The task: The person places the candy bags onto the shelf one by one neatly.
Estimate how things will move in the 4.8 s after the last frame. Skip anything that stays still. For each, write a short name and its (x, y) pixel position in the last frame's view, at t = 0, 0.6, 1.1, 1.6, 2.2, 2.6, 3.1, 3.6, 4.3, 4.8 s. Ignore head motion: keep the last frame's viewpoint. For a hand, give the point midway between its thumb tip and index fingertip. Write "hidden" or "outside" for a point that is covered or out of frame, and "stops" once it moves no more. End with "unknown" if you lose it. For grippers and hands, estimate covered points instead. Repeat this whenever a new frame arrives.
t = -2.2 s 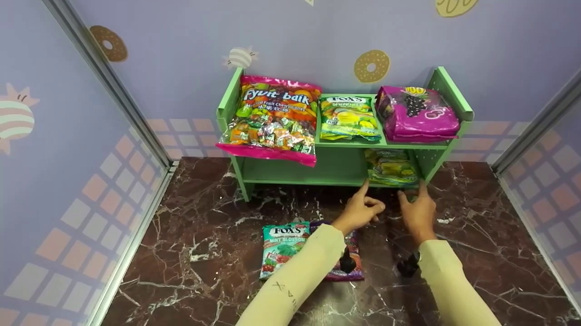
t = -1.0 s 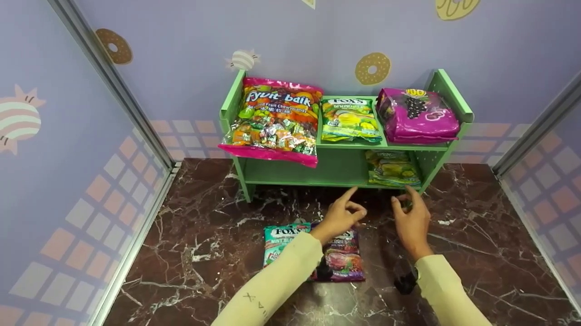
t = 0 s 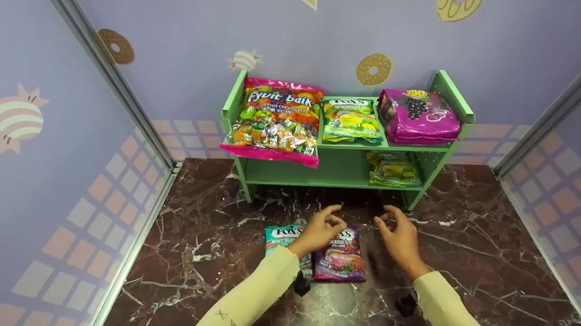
left hand: (341, 211) (334, 220) (327, 227) (319, 235) (315, 239) (314, 240) (314, 242) (319, 247) (319, 246) (319, 243)
right hand: (377, 208) (367, 220) (360, 231) (356, 240) (354, 243) (354, 246) (352, 247) (350, 251) stops

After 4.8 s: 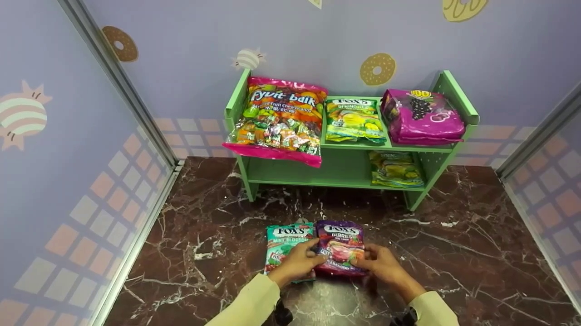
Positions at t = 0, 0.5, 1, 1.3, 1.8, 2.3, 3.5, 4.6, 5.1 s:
purple Fox's Berries candy bag: (340, 247) (340, 240) (341, 236) (341, 234) (341, 230) (340, 224) (339, 212) (343, 198) (344, 195)
left hand: (321, 242) (321, 240) (322, 241) (321, 239) (321, 236) (319, 231) (319, 217) (322, 203) (324, 199)
right hand: (350, 251) (350, 248) (349, 247) (349, 245) (350, 239) (349, 234) (349, 220) (353, 205) (356, 201)

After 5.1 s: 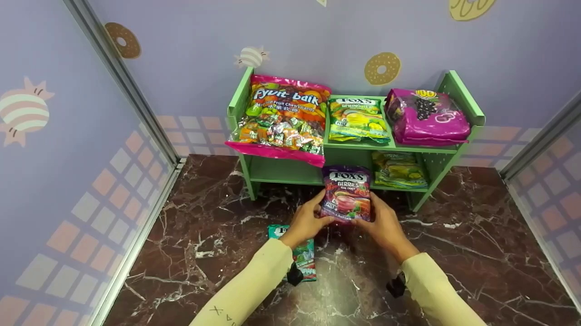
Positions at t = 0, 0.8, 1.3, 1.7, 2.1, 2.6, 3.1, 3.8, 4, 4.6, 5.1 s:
purple Fox's Berries candy bag: (347, 195) (347, 192) (347, 191) (347, 189) (347, 186) (347, 182) (348, 178) (347, 174) stops
left hand: (326, 199) (328, 194) (329, 195) (329, 193) (328, 189) (329, 185) (329, 183) (329, 179) (329, 178) stops
right hand: (358, 201) (358, 198) (359, 198) (359, 196) (360, 193) (361, 190) (359, 186) (357, 181) (357, 180) stops

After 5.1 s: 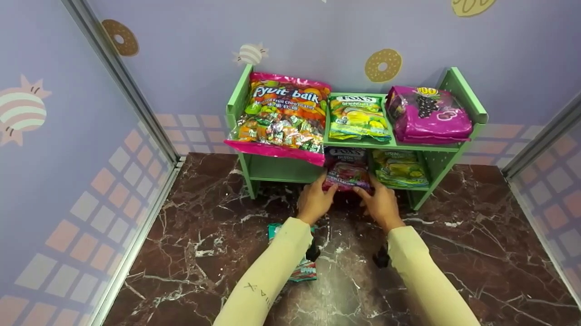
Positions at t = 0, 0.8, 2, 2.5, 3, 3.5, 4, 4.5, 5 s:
left hand: (329, 173) (329, 172) (323, 177) (314, 185) (307, 194) (286, 205) (269, 217) (260, 232) (260, 239)
right hand: (356, 175) (356, 174) (359, 178) (351, 191) (340, 201) (331, 211) (319, 223) (311, 234) (306, 243)

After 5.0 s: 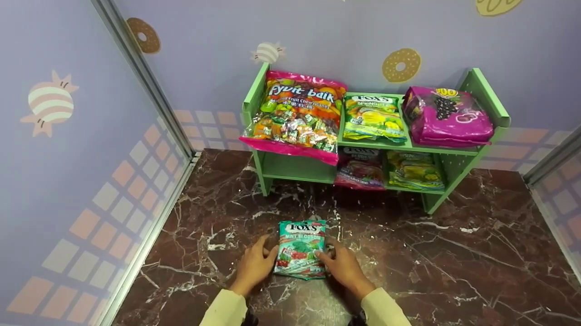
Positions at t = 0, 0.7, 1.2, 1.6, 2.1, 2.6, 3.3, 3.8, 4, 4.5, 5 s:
teal Fox's Mint Blossom candy bag: (301, 248) (300, 248) (301, 250) (300, 250) (297, 249) (299, 243) (300, 236) (299, 229) (298, 225) (299, 217) (300, 209)
left hand: (271, 235) (275, 244) (280, 248) (281, 251) (280, 251) (279, 248) (279, 242) (279, 235) (279, 232) (279, 224) (281, 217)
right hand: (316, 242) (316, 244) (314, 249) (314, 251) (313, 250) (314, 245) (314, 237) (312, 229) (312, 226) (314, 219) (314, 211)

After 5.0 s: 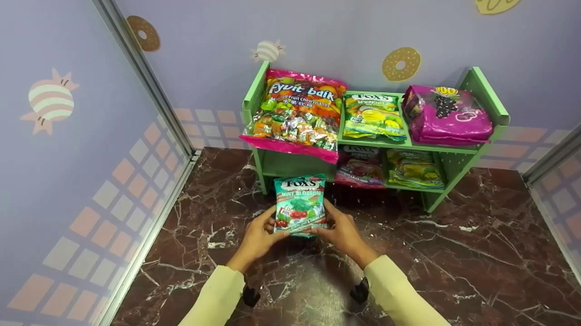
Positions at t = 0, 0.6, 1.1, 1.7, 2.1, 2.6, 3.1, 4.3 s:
teal Fox's Mint Blossom candy bag: (300, 206) (304, 197) (304, 193) (304, 191) (303, 189) (302, 184) (302, 181) (301, 176)
left hand: (281, 215) (284, 205) (284, 199) (283, 195) (283, 194) (282, 190) (281, 186) (282, 180)
right hand: (314, 209) (317, 202) (318, 196) (317, 195) (318, 193) (317, 191) (317, 188) (316, 181)

